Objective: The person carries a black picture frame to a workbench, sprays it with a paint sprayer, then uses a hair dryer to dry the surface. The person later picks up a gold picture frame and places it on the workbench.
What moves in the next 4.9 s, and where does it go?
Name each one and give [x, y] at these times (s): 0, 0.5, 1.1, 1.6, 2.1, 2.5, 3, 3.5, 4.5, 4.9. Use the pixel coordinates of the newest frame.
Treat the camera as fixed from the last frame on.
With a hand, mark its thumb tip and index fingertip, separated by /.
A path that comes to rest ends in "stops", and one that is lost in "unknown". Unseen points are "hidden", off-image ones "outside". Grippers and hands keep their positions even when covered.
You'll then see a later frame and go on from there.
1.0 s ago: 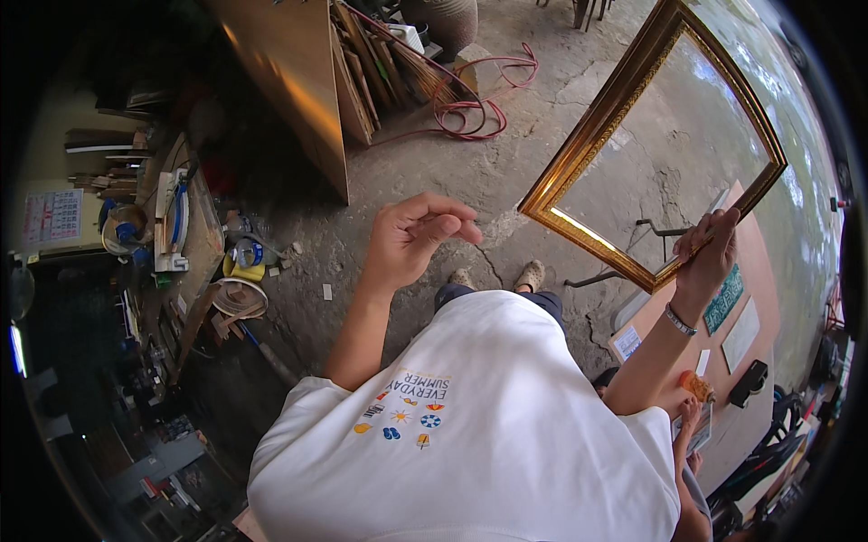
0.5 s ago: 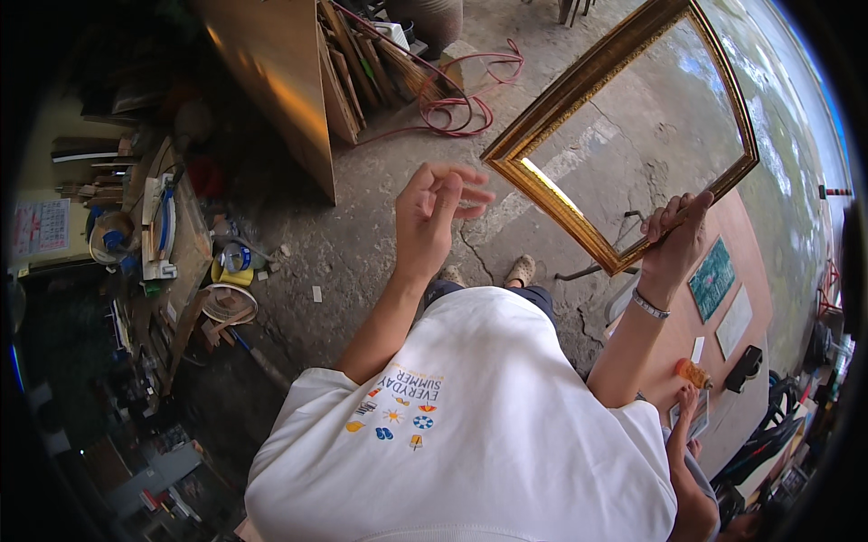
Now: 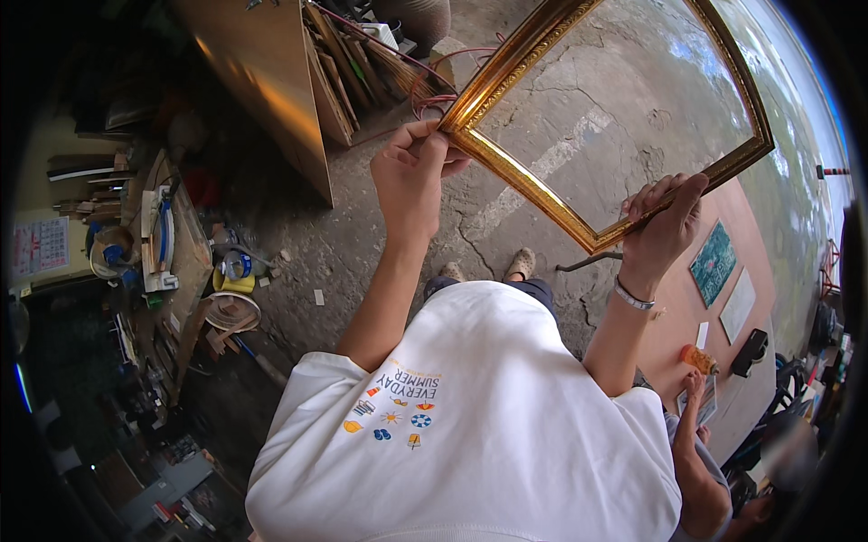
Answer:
gold picture frame: [613, 111] [620, 89] [583, 82] [535, 67] [534, 76] [540, 107] [539, 144] [568, 146] [464, 100] [457, 58]
left hand: [440, 132]/[451, 124] [553, 194]/[554, 188] [427, 95]/[481, 99] [393, 78]/[455, 92] [418, 95]/[469, 112] [420, 120]/[463, 138] [440, 141]/[464, 172] [460, 151]/[471, 180] [349, 122]/[388, 145] [347, 57]/[378, 81]
right hand: [704, 183]/[673, 186] [714, 167]/[671, 166] [696, 155]/[644, 148] [632, 125]/[624, 116] [526, 190]/[525, 177] [637, 154]/[628, 152] [675, 116]/[662, 106] [655, 98]/[648, 96] [628, 170]/[623, 180] [615, 43]/[603, 41]

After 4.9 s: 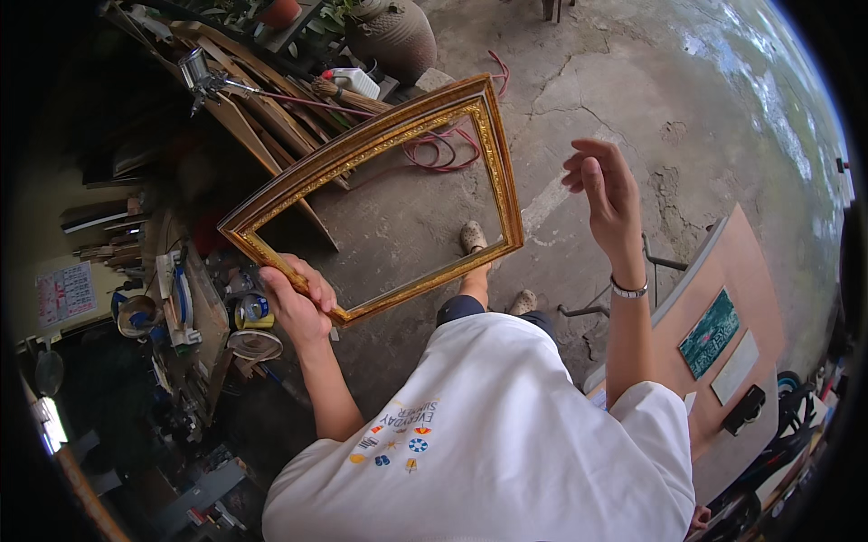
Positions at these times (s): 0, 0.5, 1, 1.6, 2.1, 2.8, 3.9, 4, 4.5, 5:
gold picture frame: [384, 203] [326, 57] outside outside outside outside outside outside outside hidden
left hand: [258, 272]/[300, 271] [287, 137]/[323, 155] [439, 18]/[453, 46] outside outside outside [608, 96]/[616, 104] [602, 103]/[611, 112] [552, 162]/[561, 165] [513, 191]/[530, 189]
right hand: [587, 159]/[573, 149] [521, 16]/[505, 30] [455, 8]/outside outside outside outside [595, 6]/[598, 13] [579, 6]/[585, 13] [342, 31]/[340, 35] [225, 99]/[229, 100]

